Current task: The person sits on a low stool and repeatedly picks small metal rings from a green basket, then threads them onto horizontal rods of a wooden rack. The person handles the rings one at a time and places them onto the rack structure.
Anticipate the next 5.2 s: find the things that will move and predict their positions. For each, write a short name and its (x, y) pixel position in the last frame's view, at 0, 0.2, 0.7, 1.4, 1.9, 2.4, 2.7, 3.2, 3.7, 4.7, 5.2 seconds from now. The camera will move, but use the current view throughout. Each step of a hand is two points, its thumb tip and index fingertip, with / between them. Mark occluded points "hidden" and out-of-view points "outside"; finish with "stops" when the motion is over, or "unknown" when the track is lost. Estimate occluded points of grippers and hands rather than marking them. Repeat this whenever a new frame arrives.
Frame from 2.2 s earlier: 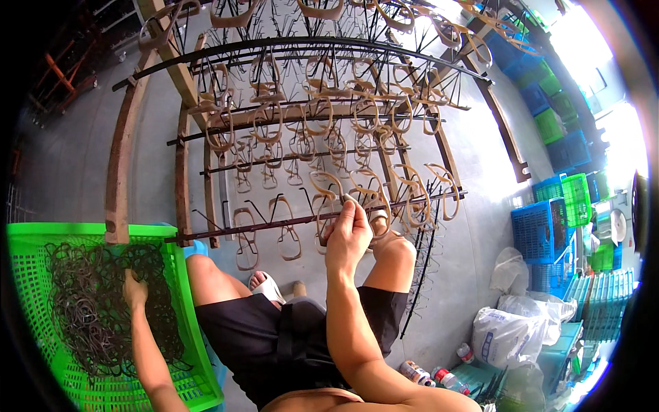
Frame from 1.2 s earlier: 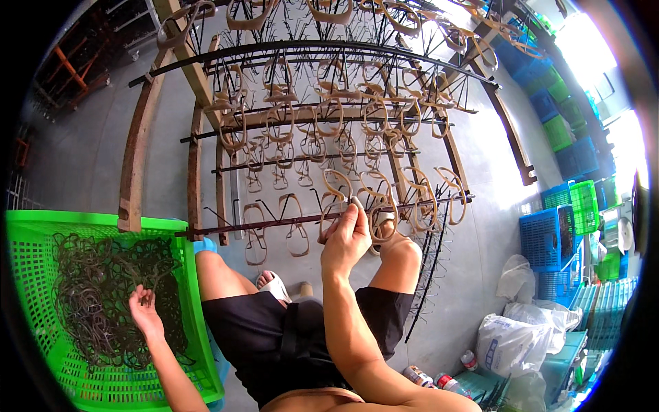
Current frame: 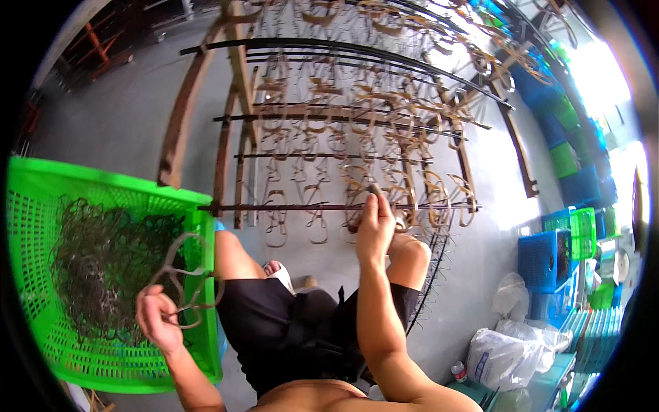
tan eyeglass frame: (183, 270) (264, 297) (322, 202) (317, 203) (317, 198) (308, 200) (307, 199) (312, 203) stops
tan eyeglass frame: (191, 294) (245, 314) (243, 287) (226, 281) (226, 281) (232, 282) (239, 277) (233, 287) (292, 241) (265, 196) (256, 201)
left hand: (145, 297)/(157, 287) (206, 299)/(220, 291) (229, 300)/(220, 283) (208, 289)/(199, 282) (213, 293)/(203, 285) (218, 289)/(210, 282) (215, 284)/(208, 277) (206, 262)/(206, 255) (238, 260)/(242, 249) (249, 217)/(250, 214) (238, 209)/(242, 214)
right hand: (371, 198)/(368, 192) (347, 245)/(365, 220) (334, 206)/(333, 198) (331, 204)/(326, 198) (337, 198)/(332, 195) (321, 204)/(321, 193) (315, 202)/(319, 193) (263, 298)/(258, 277) (270, 247)/(280, 223) (273, 203)/(271, 199) (257, 210)/(261, 198)

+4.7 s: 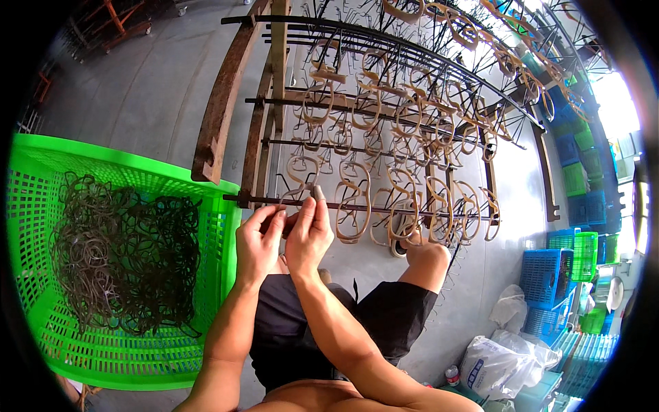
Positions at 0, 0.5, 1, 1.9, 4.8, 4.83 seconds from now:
dark reddish pronged metal rod: (366, 209) (370, 208) (378, 208) (481, 98) outside outside
tan eyeglass frame: (404, 206) (404, 206) (392, 214) (562, 119) hidden hidden
tan eyeglass frame: (352, 204) (352, 204) (348, 212) outside hidden hidden
tan eyeglass frame: (301, 191) (294, 194) (290, 209) outside hidden hidden
left hand: (282, 212)/(282, 209) (270, 202)/(273, 208) (254, 202)/(250, 195) unknown
right hand: (309, 200)/(306, 194) (291, 205)/(295, 192) (375, 299)/(370, 280) (587, 245)/(594, 237) (520, 372)/(524, 371) (522, 352)/(528, 350)

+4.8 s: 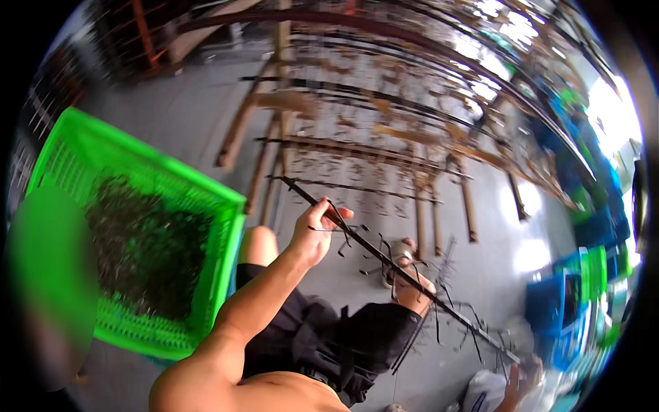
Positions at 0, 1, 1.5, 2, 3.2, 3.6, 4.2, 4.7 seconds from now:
black pronged metal rod: (412, 281) (369, 229) (359, 233) (365, 233) stops
tan eyeglass frame: hidden hidden hidden hidden (203, 224) (384, 234) (456, 224) (459, 224)
tan eyeglass frame: hidden hidden hidden hidden (215, 271) (211, 276) (205, 283) (233, 280)
tan eyeglass frame: hidden hidden hidden hidden (215, 271) (211, 276) (205, 283) (233, 280)
tan eyeglass frame: hidden hidden hidden hidden (215, 271) (211, 276) (205, 283) (233, 280)
left hand: (326, 198)/(333, 209) (213, 245)/(199, 247) (188, 247)/(183, 247) (172, 244)/(171, 246) (205, 272)/(206, 263) (176, 261)/(173, 239) (191, 254)/(198, 242) (208, 258)/(210, 253)
right hand: (514, 363)/(522, 360) (470, 243)/(475, 235) (451, 243)/(459, 231) (377, 274)/(382, 273) (203, 210)/(205, 228) (387, 234)/(389, 223) (472, 226)/(468, 227) (474, 229)/(469, 229)

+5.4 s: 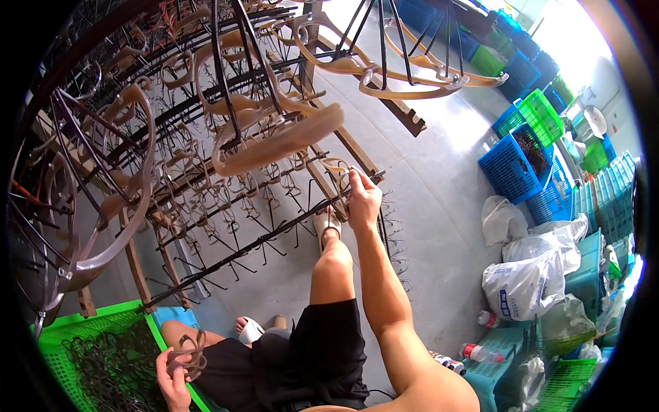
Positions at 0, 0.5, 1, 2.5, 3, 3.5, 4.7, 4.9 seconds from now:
tan eyeglass frame: (189, 356) (199, 354) (207, 344) (280, 333) (320, 198) (308, 193) (302, 209) (302, 209)
tan eyeglass frame: (189, 356) (199, 353) (208, 342) (245, 315) (245, 311) (258, 323) (256, 328) (250, 339)
tan eyeglass frame: (189, 356) (199, 353) (208, 342) (245, 315) (245, 311) (258, 323) (251, 331) (239, 343)
left hand: (176, 366)/(165, 346) (183, 362)/(174, 344) (182, 350)/(179, 332) (275, 335)/(268, 331) (233, 324)/(232, 315) (237, 332)/(240, 324) (223, 336)/(232, 331) (212, 328)/(225, 325)
right hand: (354, 173)/(346, 173) (350, 178)/(346, 176) (366, 177)/(372, 171) (297, 317)/(290, 299) (330, 185)/(326, 187) (325, 184)/(316, 192) (298, 232)/(309, 209) (269, 334)/(260, 322)

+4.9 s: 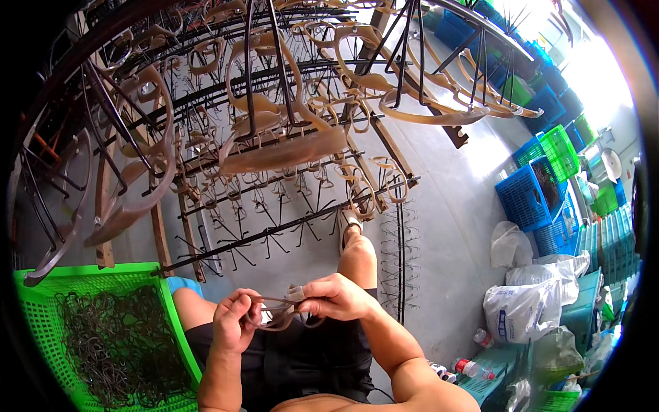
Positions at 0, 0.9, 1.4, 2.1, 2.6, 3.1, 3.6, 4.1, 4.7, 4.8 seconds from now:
tan eyeglass frame: (283, 312) (319, 197) (319, 202) (311, 204) (310, 204) (316, 199) (317, 199) (321, 204) stops
tan eyeglass frame: (270, 316) (260, 311) (257, 311) (261, 312) (263, 311) (263, 312) (269, 306) (253, 291) (289, 233) (295, 226)
left hand: (243, 298)/(257, 296) (250, 307)/(256, 306) (249, 308)/(255, 307) (253, 308)/(259, 307) (257, 307)/(263, 307) (251, 304)/(257, 305) (254, 301)/(260, 301) (201, 289)/(209, 285) (194, 265)/(190, 249) (186, 264)/(172, 251)
right hand: (306, 309)/(298, 296) (334, 189)/(328, 192) (337, 194)/(331, 194) (319, 204)/(319, 196) (322, 200)/(320, 194) (330, 207)/(326, 198) (335, 209)/(334, 204) (295, 271)/(287, 250) (295, 239)/(291, 237) (302, 220)/(298, 219)

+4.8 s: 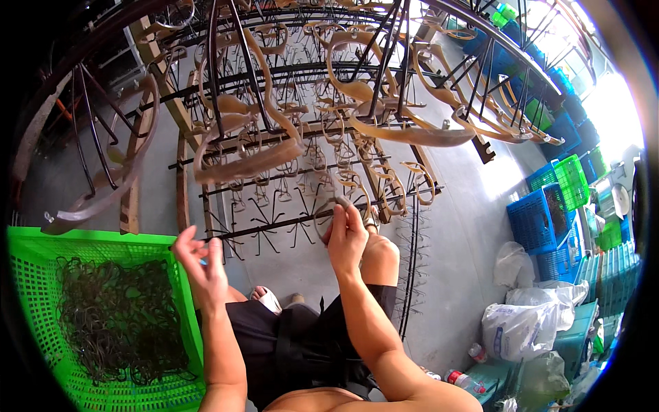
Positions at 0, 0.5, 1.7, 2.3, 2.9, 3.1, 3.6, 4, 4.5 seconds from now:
black pronged metal rod: (307, 218) (305, 219) (301, 220) (293, 220) stops
tan eyeglass frame: (327, 216) (319, 203) (306, 204) hidden hidden hidden hidden (312, 208) (312, 208)
tan eyeglass frame: hidden hidden hidden hidden (140, 282) (137, 293) (167, 300) (187, 269) (280, 207)
small bunch of brown eyeglass frames: hidden hidden hidden hidden (143, 289) (142, 302) (162, 307) (183, 307) (155, 300)
left hand: (214, 242)/(200, 227) (205, 228)/(210, 227) (210, 234)/(216, 233) (155, 258)/(155, 256) (140, 286)/(144, 290) (135, 296)/(142, 299) (168, 315)/(162, 297) (196, 312)/(179, 294) (149, 307)/(148, 300)
right hand: (336, 212)/(331, 210) (334, 202)/(333, 200) (318, 206)/(317, 202) (339, 213)/(336, 213) (228, 299)/(225, 289) (153, 302)/(149, 278) (164, 292)/(168, 291) (209, 263)/(209, 263) (292, 208)/(290, 201)

